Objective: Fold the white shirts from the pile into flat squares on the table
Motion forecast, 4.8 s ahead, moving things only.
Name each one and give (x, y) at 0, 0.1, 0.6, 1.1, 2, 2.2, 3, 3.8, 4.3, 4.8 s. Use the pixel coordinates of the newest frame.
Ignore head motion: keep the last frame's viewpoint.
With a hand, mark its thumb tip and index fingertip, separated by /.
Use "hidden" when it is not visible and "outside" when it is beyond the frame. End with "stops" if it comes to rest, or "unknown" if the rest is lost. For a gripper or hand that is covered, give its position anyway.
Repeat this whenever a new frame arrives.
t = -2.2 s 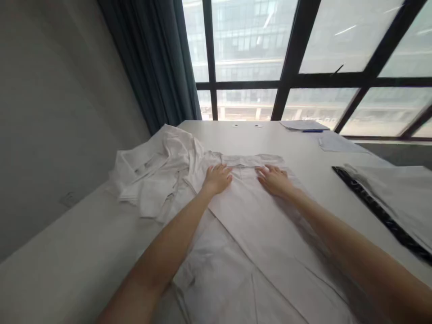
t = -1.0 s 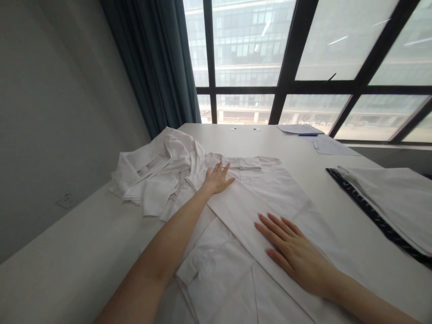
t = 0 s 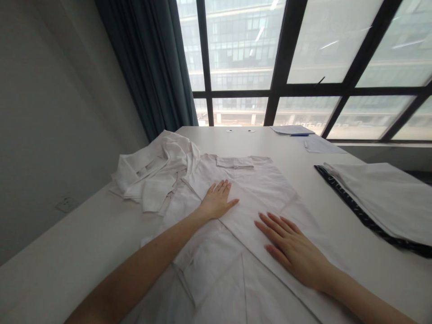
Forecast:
white collared shirt: (236, 238) (236, 238) (236, 238) (235, 238) (237, 217) (239, 222) (244, 259) (238, 234) (240, 236) (242, 230)
left hand: (237, 200)/(232, 185) (230, 198)/(227, 184) (197, 195)/(198, 183) (197, 181)/(196, 171) (204, 148)/(201, 147) (192, 153)/(188, 152) (170, 198)/(176, 186) (177, 180)/(178, 182) (185, 177)/(187, 177) (179, 179)/(183, 176)
right hand: (266, 246)/(255, 223) (267, 246)/(256, 224) (277, 231)/(269, 218) (292, 195)/(287, 187) (277, 146)/(278, 144) (297, 153)/(297, 150) (310, 201)/(307, 199) (302, 182)/(301, 188) (300, 195)/(294, 191) (296, 185)/(293, 181)

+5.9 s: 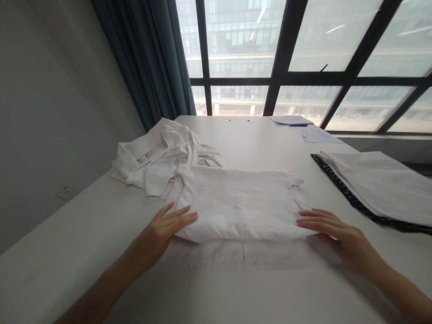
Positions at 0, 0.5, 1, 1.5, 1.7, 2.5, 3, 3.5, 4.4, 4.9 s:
left hand: (174, 225)/(197, 219) (180, 248)/(196, 233) (202, 251)/(215, 244) (211, 260)/(218, 258) (210, 258)/(218, 254) (198, 244)/(213, 233) (199, 257)/(210, 228) (222, 227)/(232, 216) (227, 204)/(226, 205) (229, 197)/(229, 181)
right hand: (314, 231)/(299, 226) (308, 254)/(297, 242) (293, 258)/(280, 249) (293, 258)/(280, 253) (285, 267)/(267, 256) (298, 241)/(285, 245) (301, 258)/(292, 217) (267, 236)/(256, 234) (267, 202)/(260, 205) (255, 194)/(250, 182)

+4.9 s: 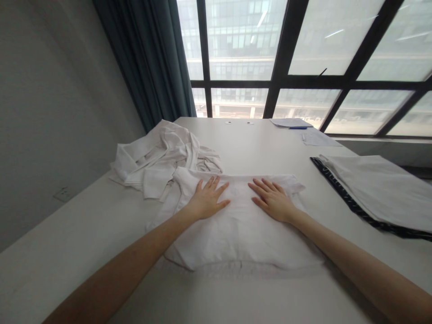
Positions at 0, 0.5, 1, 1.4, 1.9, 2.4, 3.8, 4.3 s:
left hand: (228, 200)/(228, 183) (187, 183)/(184, 170) (181, 175)/(178, 161) (181, 177)/(178, 167) (183, 176)/(181, 169) (181, 176)/(180, 168) (231, 196)/(229, 180) (199, 189)/(195, 175)
right hand: (254, 197)/(249, 185) (286, 187)/(288, 177) (291, 184)/(294, 168) (294, 177)/(291, 174) (292, 180)/(292, 176) (295, 183)/(289, 176) (252, 190)/(249, 178) (281, 189)/(280, 178)

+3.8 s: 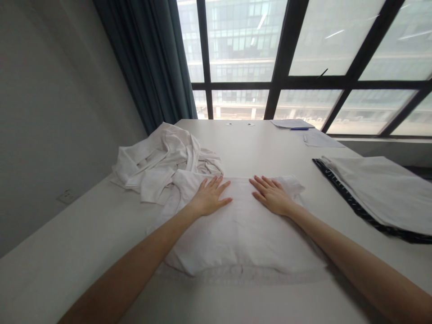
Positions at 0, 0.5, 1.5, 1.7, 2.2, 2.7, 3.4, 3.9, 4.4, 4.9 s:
left hand: (232, 199)/(229, 182) (200, 192)/(196, 177) (248, 249)/(239, 210) (243, 262)/(239, 215) (223, 268)/(229, 224) (224, 275)/(241, 250) (224, 267)/(226, 269) (225, 266)/(236, 262) (219, 274)/(239, 245) (221, 297)/(246, 272)
right hand: (253, 192)/(250, 180) (282, 192)/(282, 180) (258, 252)/(249, 220) (264, 271)/(250, 228) (270, 274)/(253, 231) (270, 280)/(252, 253) (270, 271)/(264, 269) (267, 277)/(263, 269) (273, 273)/(260, 262) (287, 282)/(261, 246)

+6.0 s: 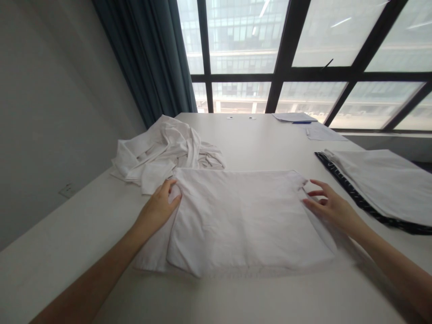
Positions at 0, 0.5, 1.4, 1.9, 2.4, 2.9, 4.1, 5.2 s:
white collared shirt: (241, 219) (242, 220) (272, 221) (241, 226) (232, 224) (247, 207) (254, 202) (256, 199)
left hand: (179, 194)/(176, 182) (179, 192)/(184, 185) (220, 217)/(224, 211) (210, 161)/(213, 165) (204, 173)/(207, 167) (203, 181)/(211, 176) (209, 179)/(212, 176) (202, 187)/(213, 181)
right hand: (303, 198)/(308, 182) (307, 200)/(299, 187) (319, 177)/(304, 160) (220, 211)/(209, 188) (247, 261)/(230, 245) (291, 224)/(267, 224) (283, 230)/(266, 225) (280, 239)/(267, 239)

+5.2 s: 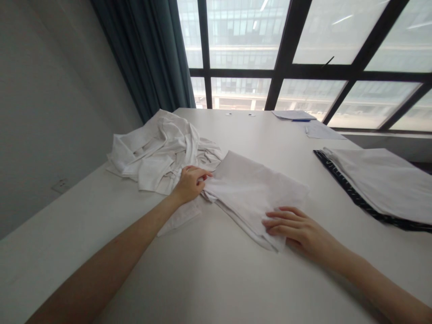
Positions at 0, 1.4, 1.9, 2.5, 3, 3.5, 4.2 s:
white collared shirt: (255, 195) (261, 182) stops
left hand: (201, 183)/(212, 178) (227, 198)/(224, 202) (230, 207)/(228, 208) (229, 205)/(228, 203) (228, 195)/(227, 199) (228, 197)/(227, 196) (225, 189)/(226, 188)
right hand: (279, 236)/(266, 235) (295, 212)/(291, 216) (300, 207)/(292, 207) (259, 220)/(257, 212) (251, 197)/(247, 198) (246, 200)/(241, 200) (245, 200)/(242, 197)

